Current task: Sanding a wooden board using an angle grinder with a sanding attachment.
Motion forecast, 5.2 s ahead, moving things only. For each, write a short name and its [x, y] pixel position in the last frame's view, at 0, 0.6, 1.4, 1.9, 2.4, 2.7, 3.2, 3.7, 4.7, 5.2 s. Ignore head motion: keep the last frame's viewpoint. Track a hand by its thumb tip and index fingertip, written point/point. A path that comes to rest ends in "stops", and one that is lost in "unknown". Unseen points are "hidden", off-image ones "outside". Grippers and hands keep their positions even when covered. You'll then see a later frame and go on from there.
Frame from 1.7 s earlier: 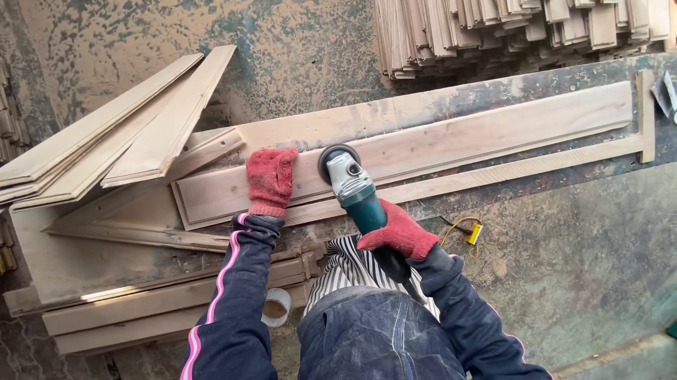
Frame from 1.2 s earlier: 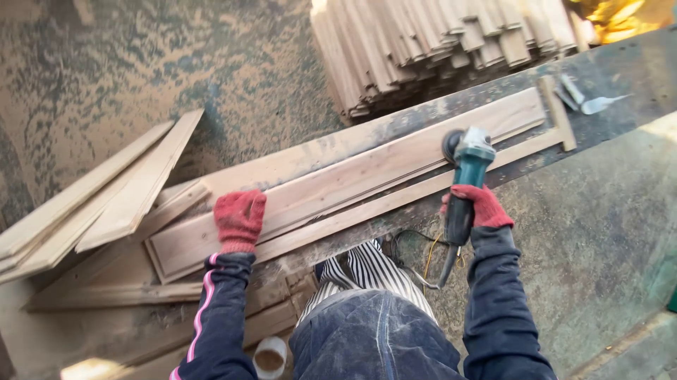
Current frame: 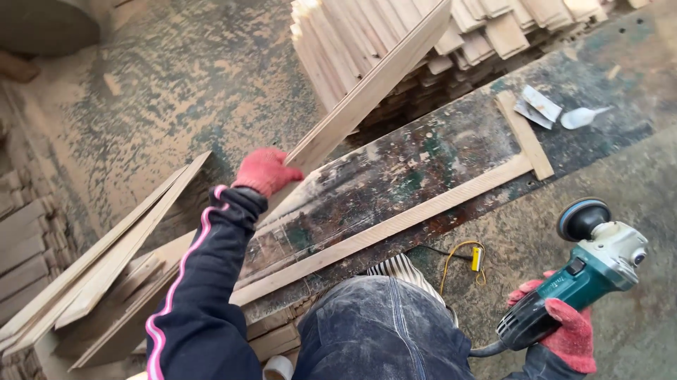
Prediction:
teal angle grinder with sanding disc: [577, 281] [562, 269] [559, 236] [556, 209] [571, 217] [576, 213] [536, 206] [422, 204] [339, 198] [330, 209]
long pale wooden board: [312, 150] [193, 124] [308, 216] [292, 229] [308, 210] [303, 198] [301, 219] [306, 211] [281, 197] [293, 196]
left hand: [299, 176]/[288, 175] [72, 70]/[51, 55] [289, 219]/[294, 241] [301, 234]/[302, 232] [343, 224]/[313, 176] [339, 211]/[316, 163] [336, 210]/[325, 185] [246, 222]/[230, 218] [231, 209]/[226, 212] [239, 211]/[234, 211]
right hand: [553, 307]/[549, 274] [566, 270]/[546, 242] unknown

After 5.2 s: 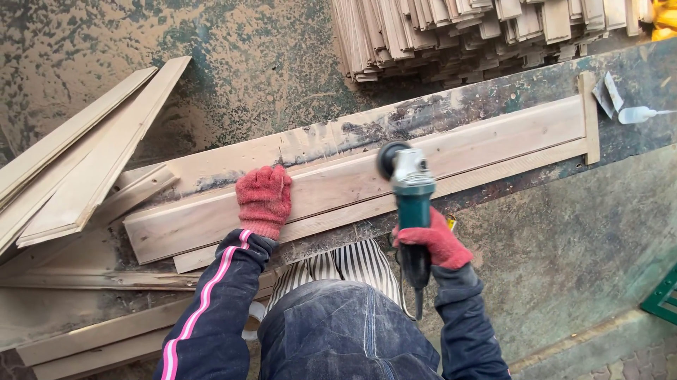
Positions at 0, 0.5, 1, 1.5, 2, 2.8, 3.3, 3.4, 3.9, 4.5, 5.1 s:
teal angle grinder with sanding disc: [413, 208] [373, 217] [351, 222] [464, 194] [472, 190] [344, 218] [451, 194] [456, 190] [370, 215] [534, 181] [393, 227]
long pale wooden board: [360, 176] [362, 174] [369, 173] [362, 177] [364, 175] [374, 169] [367, 173] [366, 173] [370, 165] [381, 174] [377, 174]
left hand: [287, 180]/[280, 179] [276, 179]/[278, 162] [275, 182]/[277, 156] [274, 183]/[277, 160] [276, 181]/[277, 163] [275, 173]/[265, 152] [279, 173]/[270, 151] [279, 175]/[271, 152] [287, 171]/[277, 174] [287, 173]/[286, 162] [282, 175]/[281, 160]
right hand: [396, 237]/[402, 213] [361, 254]/[367, 222] [341, 270]/[345, 229] [445, 220]/[452, 201] [456, 212]/[457, 196] [331, 261]/[336, 220] [432, 217]/[438, 200] [438, 214]/[445, 198] [357, 257]/[362, 221] [518, 202]/[512, 186] [370, 263]/[383, 229]

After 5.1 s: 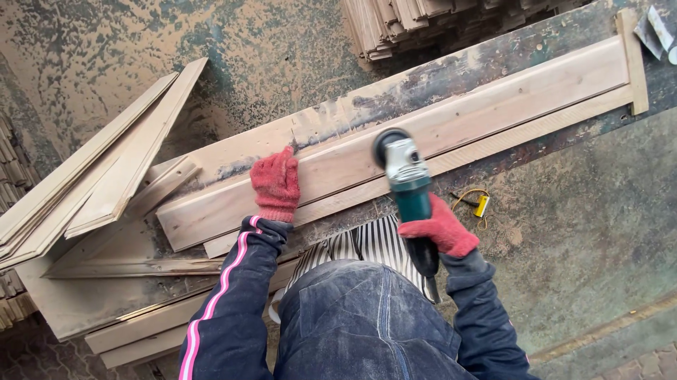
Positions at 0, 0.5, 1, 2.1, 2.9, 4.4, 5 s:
teal angle grinder with sanding disc: [411, 198] [401, 196] [413, 193] [591, 117] [433, 190] [374, 177] [386, 183]
long pale wooden board: [386, 147] [383, 144] [366, 157] [355, 168] [415, 140] [396, 132] [373, 136]
left hand: [296, 161]/[293, 149] [286, 166]/[286, 148] [284, 170]/[282, 153] [292, 173]/[287, 172] [301, 159]/[292, 140] [249, 169]/[234, 150] [251, 174]/[234, 160]
right hand: [394, 236]/[402, 202] [386, 233]/[392, 201] [399, 227]/[401, 205] [569, 134]/[571, 128] [420, 227]/[425, 195] [366, 212]/[369, 186] [379, 214]/[381, 189]

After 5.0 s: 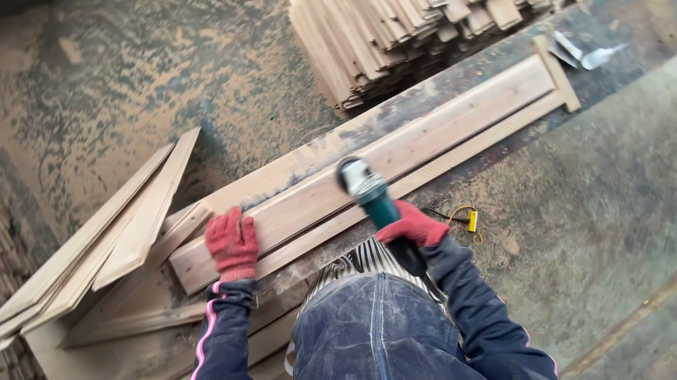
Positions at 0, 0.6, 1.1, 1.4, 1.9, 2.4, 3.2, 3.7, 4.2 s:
teal angle grinder with sanding disc: [379, 209] [498, 177] outside outside outside outside outside outside outside
long pale wooden board: [365, 172] [348, 174] [344, 170] stops
left hand: [255, 219]/[239, 208] [243, 221]/[229, 215] [566, 174]/[562, 159] [601, 159]/[586, 119] [586, 138]/[579, 112] [651, 91]/[602, 72] [577, 80]/[553, 84] [586, 103]/[567, 106] [516, 137]/[521, 146]
right hand: [377, 239]/[376, 216] [460, 193]/[457, 175] [547, 191]/[534, 167] [558, 191]/[544, 160] [541, 179]/[530, 134] [576, 126]/[583, 109] [627, 39]/[623, 37] [645, 64]/[640, 87] [551, 158]/[545, 147]

